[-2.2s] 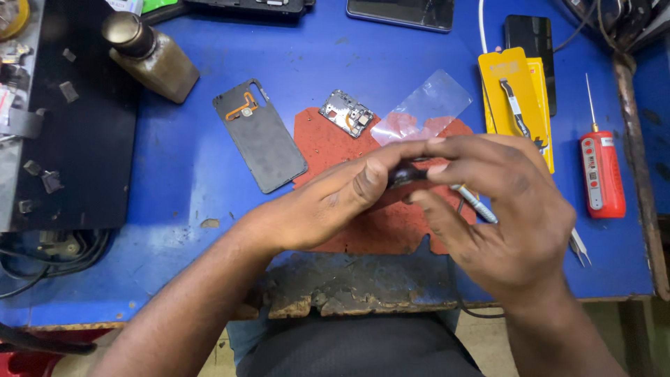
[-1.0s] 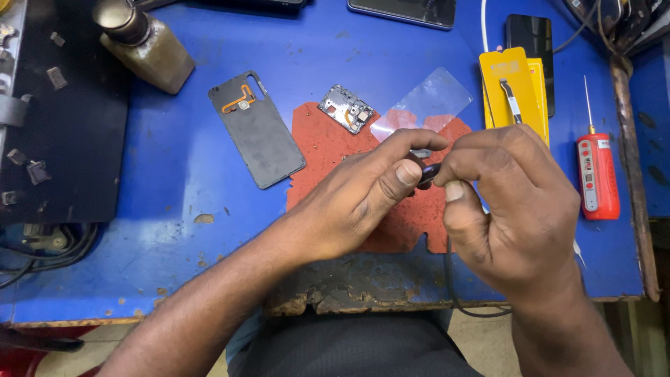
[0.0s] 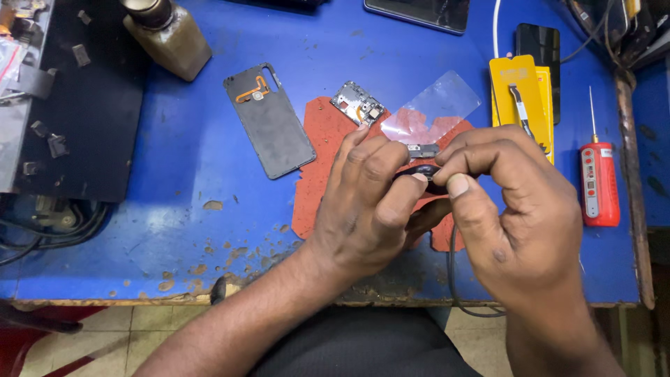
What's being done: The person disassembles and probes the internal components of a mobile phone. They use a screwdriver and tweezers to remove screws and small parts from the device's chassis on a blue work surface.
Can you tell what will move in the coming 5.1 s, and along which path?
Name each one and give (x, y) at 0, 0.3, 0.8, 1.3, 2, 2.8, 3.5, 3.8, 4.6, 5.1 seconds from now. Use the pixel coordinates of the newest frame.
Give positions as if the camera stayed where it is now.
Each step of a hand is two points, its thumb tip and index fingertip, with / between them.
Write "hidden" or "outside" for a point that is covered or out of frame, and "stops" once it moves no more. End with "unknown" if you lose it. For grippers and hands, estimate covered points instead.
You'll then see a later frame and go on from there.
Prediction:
black smartphone body with screen: (419, 177) (421, 180) (423, 177) (417, 177) (410, 177) (407, 180) (412, 175) (409, 177) (425, 210) (427, 204)
clear plastic sheet: (431, 111) (431, 111) (431, 111) (431, 111) (440, 103) (461, 77) (467, 87) stops
metal tweezers: (584, 247) (584, 247) (584, 247) (584, 247) (584, 247) (584, 247) (584, 247) (571, 218) (609, 252) (626, 275)
left hand: (452, 196)/(419, 176) (446, 191)/(421, 187) (455, 189)/(403, 160) (450, 195)/(387, 152) (447, 195)/(383, 155) (448, 202)/(379, 165) (446, 194)/(377, 155) (445, 193)/(380, 159) (457, 227)/(401, 198) (460, 221)/(400, 191)
right hand: (456, 177)/(450, 174) (456, 179)/(450, 181) (517, 156)/(509, 146) (578, 138)/(602, 128) (482, 87)/(474, 55) (482, 118)/(501, 95) (561, 215)/(573, 180) (563, 257)/(573, 217) (533, 298)/(570, 278) (492, 272)/(533, 267)

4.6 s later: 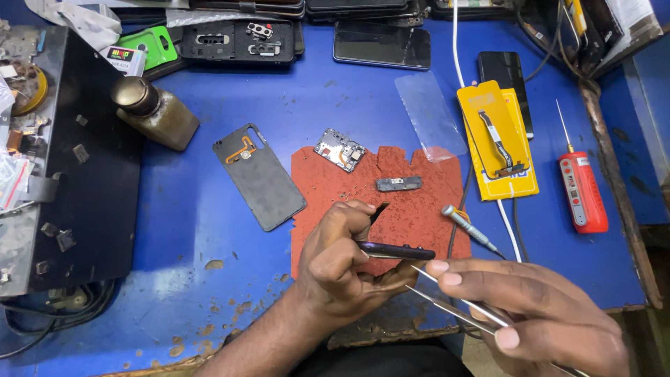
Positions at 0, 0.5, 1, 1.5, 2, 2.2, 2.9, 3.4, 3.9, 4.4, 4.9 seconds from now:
black smartphone body with screen: (389, 254) (391, 248) (387, 237) (386, 237) (383, 237) (383, 240) (382, 244) (377, 242) stops
metal tweezers: (492, 318) (514, 335) (523, 343) (533, 340) (518, 360) (544, 313) (527, 299) (519, 301) (510, 261) (511, 283) (468, 231)
left hand: (427, 263)/(360, 250) (430, 257)/(358, 243) (427, 250)/(355, 233) (421, 245)/(354, 234) (425, 258)/(352, 235) (426, 251)/(355, 238) (431, 265)/(359, 245) (428, 275)/(356, 243) (429, 269)/(359, 246) (425, 261)/(356, 237) (421, 257)/(356, 238)
right hand: (489, 337)/(513, 318) (453, 312)/(484, 307) (441, 311)/(468, 299) (446, 296)/(463, 291) (428, 299)/(461, 295) (454, 283)/(475, 274) (450, 285)/(468, 274) (437, 276)/(456, 265) (442, 260)/(457, 245) (440, 265)/(461, 252) (432, 262)/(423, 232)

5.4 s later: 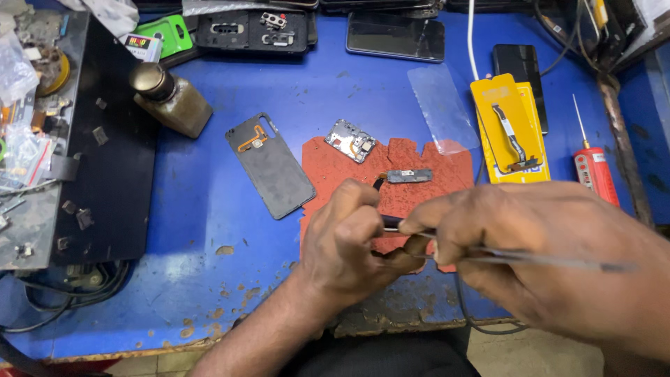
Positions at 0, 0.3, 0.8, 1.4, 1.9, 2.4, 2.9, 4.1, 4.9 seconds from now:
black smartphone body with screen: (390, 225) (403, 233) (394, 233) (391, 229) (390, 229) (396, 223) (402, 222) (394, 233) (390, 232)
clear plastic sheet: (441, 108) (441, 108) (441, 108) (441, 108) (441, 108) (441, 108) (441, 108) (496, 87) (430, 258)
metal tweezers: (518, 259) (485, 263) (462, 220) (473, 175) (518, 179) (549, 189) (440, 231) (406, 243) (406, 243)
left hand: (425, 235)/(374, 219) (431, 249)/(388, 228) (427, 237)/(376, 223) (427, 228)/(367, 219) (423, 233)/(363, 215) (405, 225)/(395, 206) (405, 220)/(389, 209) (387, 234)/(382, 215) (380, 235)/(376, 216)
right hand: (449, 265)/(444, 239) (456, 282)/(439, 253) (442, 253)/(432, 225) (461, 221)/(446, 203) (480, 219)/(471, 207) (473, 218)/(468, 206) (456, 254)/(459, 254) (465, 127)/(497, 53) (409, 252)/(445, 260)

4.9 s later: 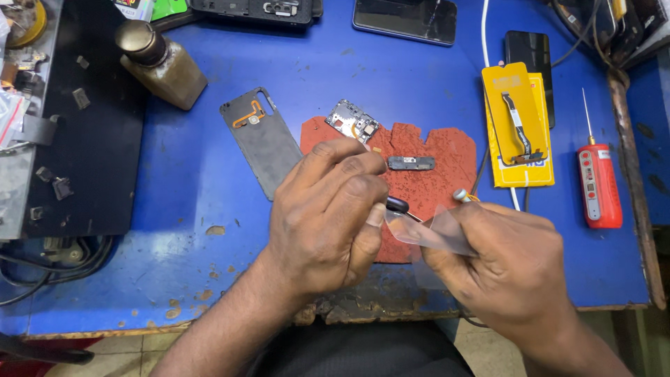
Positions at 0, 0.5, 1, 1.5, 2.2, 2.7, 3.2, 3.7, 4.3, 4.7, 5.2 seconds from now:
black smartphone body with screen: (392, 206) (383, 202) (354, 191) (355, 179) (357, 178) (354, 179) (362, 184) (369, 185) (369, 186) (357, 186) (366, 188)
clear plastic sheet: (429, 239) (434, 225) (389, 168) (384, 148) (411, 165) (408, 169) (405, 192) (406, 197) (398, 213) (391, 220) (400, 224)
left hand: (381, 209)/(379, 188) (366, 204)/(366, 172) (307, 173)/(379, 123) (325, 150)/(312, 165) (290, 169)/(293, 171) (321, 179)/(296, 179) (309, 176)/(295, 180) (294, 192)/(298, 193) (287, 197)/(291, 195) (287, 208)/(293, 202) (335, 220)/(311, 170)
right hand: (407, 232)/(445, 242) (411, 229)/(440, 225) (378, 174)/(409, 170) (417, 172)/(434, 128) (410, 175)/(423, 155) (400, 187)/(419, 160) (404, 201)/(424, 191) (405, 205)/(424, 191) (389, 221)/(406, 211) (385, 222)/(396, 207) (379, 226)/(387, 202)

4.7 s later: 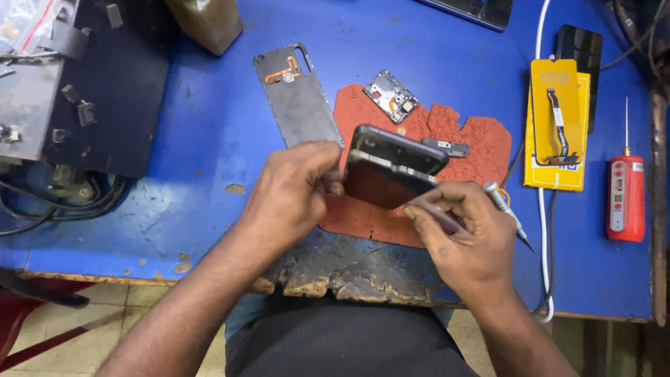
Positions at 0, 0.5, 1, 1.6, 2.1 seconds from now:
black smartphone body with screen: (393, 170) (404, 173) (404, 175) (369, 206) (385, 220)
clear plastic sheet: (427, 208) (433, 215) (460, 162) (500, 83) (500, 83)
left hand: (317, 182)/(325, 176) (371, 200)/(359, 143) (427, 217)/(376, 142) (371, 249)/(352, 169) (356, 265)/(352, 181)
right hand: (413, 211)/(428, 197) (406, 214)/(418, 192) (417, 239)/(424, 232) (415, 256)/(432, 169) (381, 249)/(391, 167)

